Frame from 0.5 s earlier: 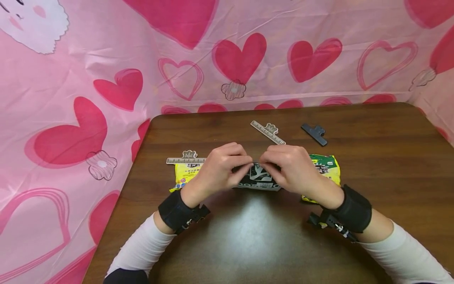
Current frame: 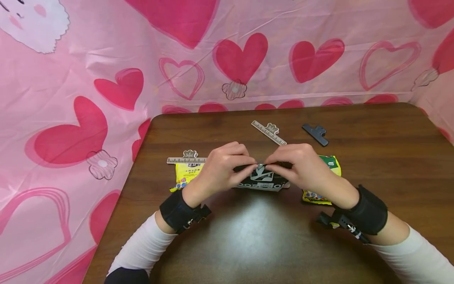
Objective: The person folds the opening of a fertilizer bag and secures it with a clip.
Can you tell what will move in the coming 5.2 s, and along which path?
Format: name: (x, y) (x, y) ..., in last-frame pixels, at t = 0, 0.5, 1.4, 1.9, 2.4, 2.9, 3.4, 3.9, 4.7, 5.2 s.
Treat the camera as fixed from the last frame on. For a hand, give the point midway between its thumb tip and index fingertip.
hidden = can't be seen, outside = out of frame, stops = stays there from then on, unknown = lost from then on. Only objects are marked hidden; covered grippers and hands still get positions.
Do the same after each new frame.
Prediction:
left hand: (255, 167) (255, 167) (238, 165) (238, 164) (231, 162) (227, 163) stops
right hand: (263, 168) (265, 168) (282, 168) (280, 165) (288, 166) (292, 167) (291, 166) (291, 167) (278, 132) (270, 125)

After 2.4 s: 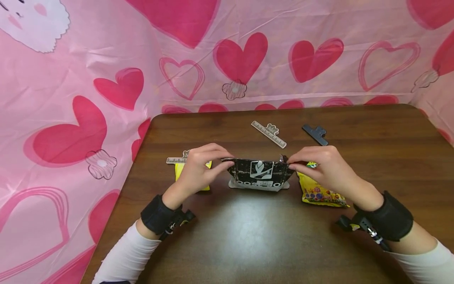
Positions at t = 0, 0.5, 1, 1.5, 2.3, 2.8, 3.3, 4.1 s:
right hand: (288, 167) (292, 168) (291, 167) (291, 167) (278, 133) (270, 126) stops

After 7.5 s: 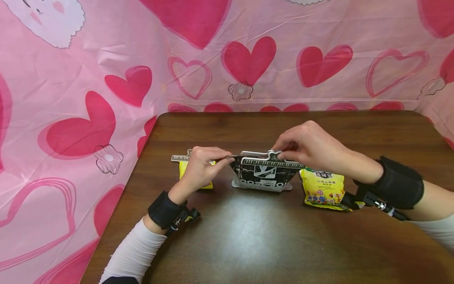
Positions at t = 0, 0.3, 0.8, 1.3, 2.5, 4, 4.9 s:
white piano-key clip: (272, 162) (269, 162) (267, 162) (266, 162) (266, 162) (266, 161) (262, 156)
right hand: (273, 158) (271, 158) (267, 159) (266, 159) (266, 159) (285, 165) (281, 165)

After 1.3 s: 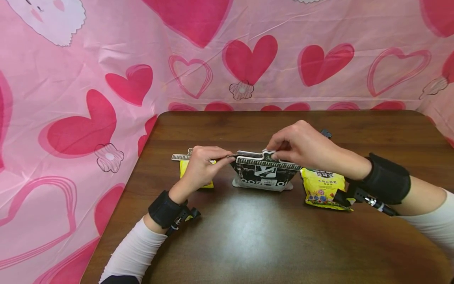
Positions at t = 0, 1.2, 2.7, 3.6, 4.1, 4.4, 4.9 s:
black and white fertilizer bag: (264, 174) (263, 174) (264, 173) (259, 172) (252, 168) (251, 166) (250, 164)
white piano-key clip: (267, 162) (267, 161) (267, 160) (263, 156) (254, 144) (252, 141) (250, 139)
left hand: (232, 159) (232, 159) (233, 158) (227, 153) (220, 145) (220, 141) (216, 142)
right hand: (267, 158) (268, 158) (286, 165) (282, 164) (272, 152) (269, 146) (266, 144)

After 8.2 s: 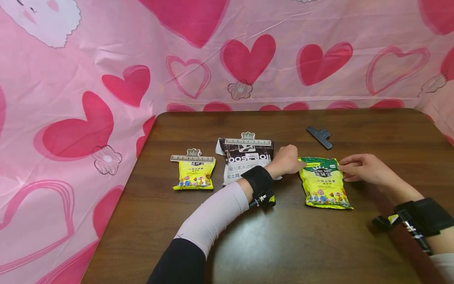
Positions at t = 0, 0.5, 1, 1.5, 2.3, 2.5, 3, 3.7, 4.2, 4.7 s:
yellow fertilizer bag with green top: (323, 182) (322, 182) (320, 175) (313, 164) (309, 164) (308, 164) (309, 166) (309, 169) stops
left hand: (299, 166) (301, 166) (301, 153) (295, 144) (291, 149) (292, 150) (295, 149) (298, 165) (296, 164) (293, 163)
right hand: (338, 167) (336, 164) (341, 158) (337, 154) (332, 155) (333, 154) (339, 155) (323, 168) stops

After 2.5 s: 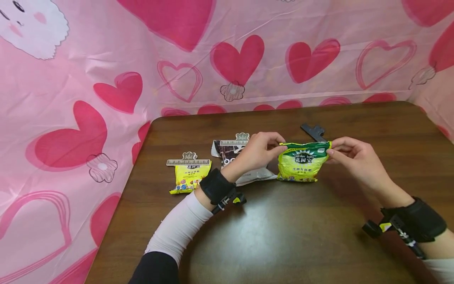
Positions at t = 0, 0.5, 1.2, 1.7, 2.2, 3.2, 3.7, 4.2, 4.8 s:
yellow fertilizer bag with green top: (302, 162) (303, 163) (302, 166) (302, 166) (300, 167) (299, 171) stops
left hand: (285, 148) (287, 147) (291, 163) (289, 162) (287, 161) (286, 163) (286, 164) (287, 163) (294, 164)
right hand: (326, 150) (332, 151) (317, 165) (315, 165) (314, 164) (317, 167) (317, 168) (315, 167) (302, 166)

